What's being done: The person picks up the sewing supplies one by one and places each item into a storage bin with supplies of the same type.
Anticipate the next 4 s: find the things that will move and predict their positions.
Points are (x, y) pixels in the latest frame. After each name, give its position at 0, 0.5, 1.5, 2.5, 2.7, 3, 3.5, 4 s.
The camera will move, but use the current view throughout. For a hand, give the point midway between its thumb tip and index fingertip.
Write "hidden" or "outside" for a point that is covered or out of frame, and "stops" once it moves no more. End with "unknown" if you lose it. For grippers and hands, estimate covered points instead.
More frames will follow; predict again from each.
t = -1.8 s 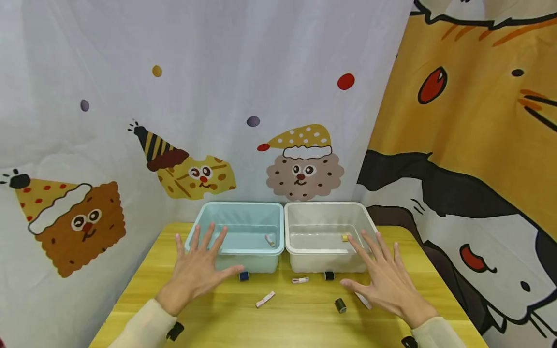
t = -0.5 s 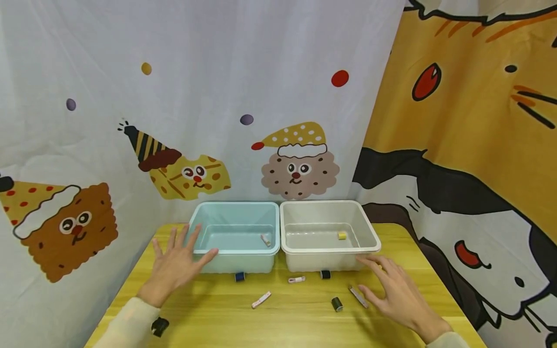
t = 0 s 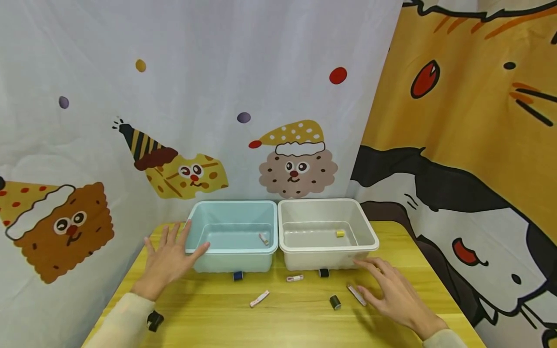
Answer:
right hand: (359, 276) (358, 278) (355, 288) stops

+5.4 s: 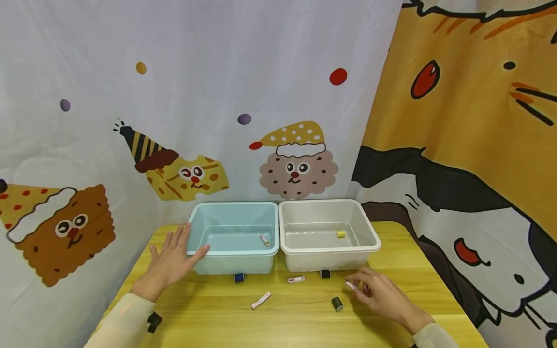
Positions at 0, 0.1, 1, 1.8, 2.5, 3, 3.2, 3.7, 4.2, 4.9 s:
pink and white thread snips: (352, 286) (351, 285) (333, 273) (317, 256) (295, 231) (280, 220) (272, 216) (260, 214) (255, 208) (249, 206)
right hand: (352, 287) (350, 286) (333, 276) (316, 258) (294, 232) (277, 222) (269, 219) (257, 216) (253, 210) (246, 207)

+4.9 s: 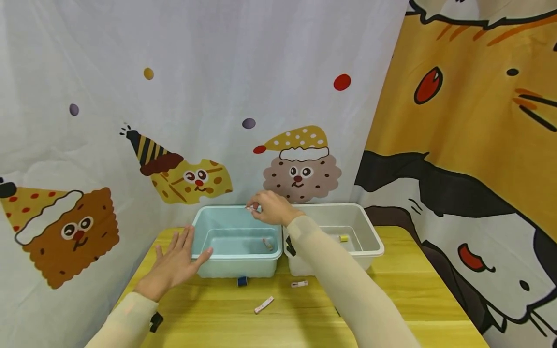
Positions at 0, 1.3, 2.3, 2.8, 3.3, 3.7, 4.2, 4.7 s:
pink and white thread snips: (252, 210) (261, 244) stops
right hand: (250, 211) (253, 214) (274, 231) (281, 245) (295, 257) (307, 269) (319, 283) (333, 300)

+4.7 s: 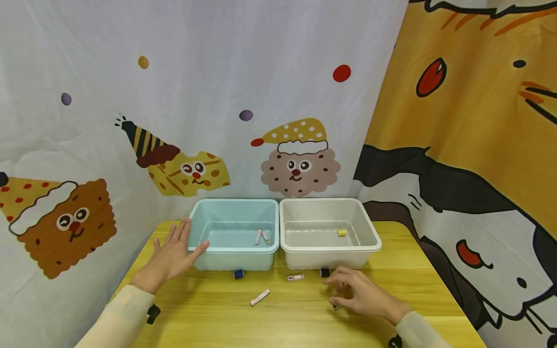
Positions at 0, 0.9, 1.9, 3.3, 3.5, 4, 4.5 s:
dark green thread spool: (336, 304) (336, 301) (334, 300) (329, 252) (330, 241) (331, 222) (330, 209)
right hand: (328, 294) (333, 305) (333, 303) (328, 256) (328, 245) (330, 226) (329, 213)

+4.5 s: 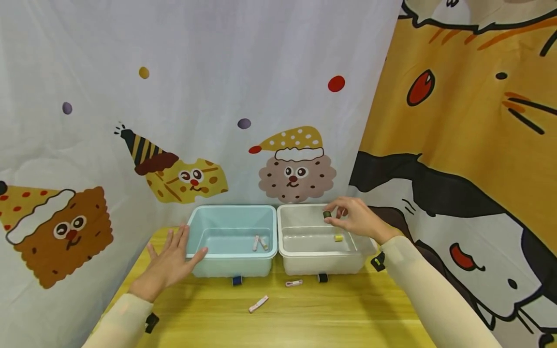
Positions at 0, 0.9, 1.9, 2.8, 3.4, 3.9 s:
dark green thread spool: (327, 215) (327, 211) (325, 244) stops
right hand: (326, 219) (326, 214) (329, 211) (328, 219) (330, 231) (333, 245)

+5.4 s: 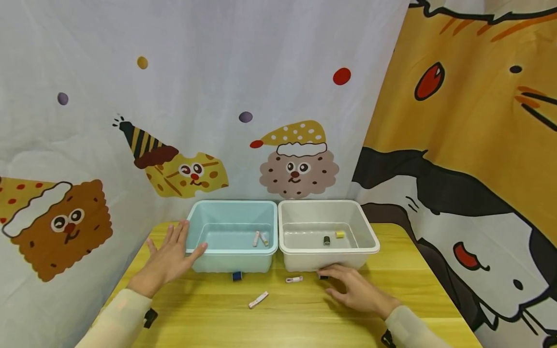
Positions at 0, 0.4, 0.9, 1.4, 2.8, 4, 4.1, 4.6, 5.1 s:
black thread spool: (324, 276) (327, 284) (326, 288) (325, 288) (323, 281) (323, 262) (323, 259) (324, 241) (326, 228)
right hand: (323, 282) (326, 288) (324, 292) (323, 292) (320, 285) (322, 268) (322, 265) (323, 245) (325, 232)

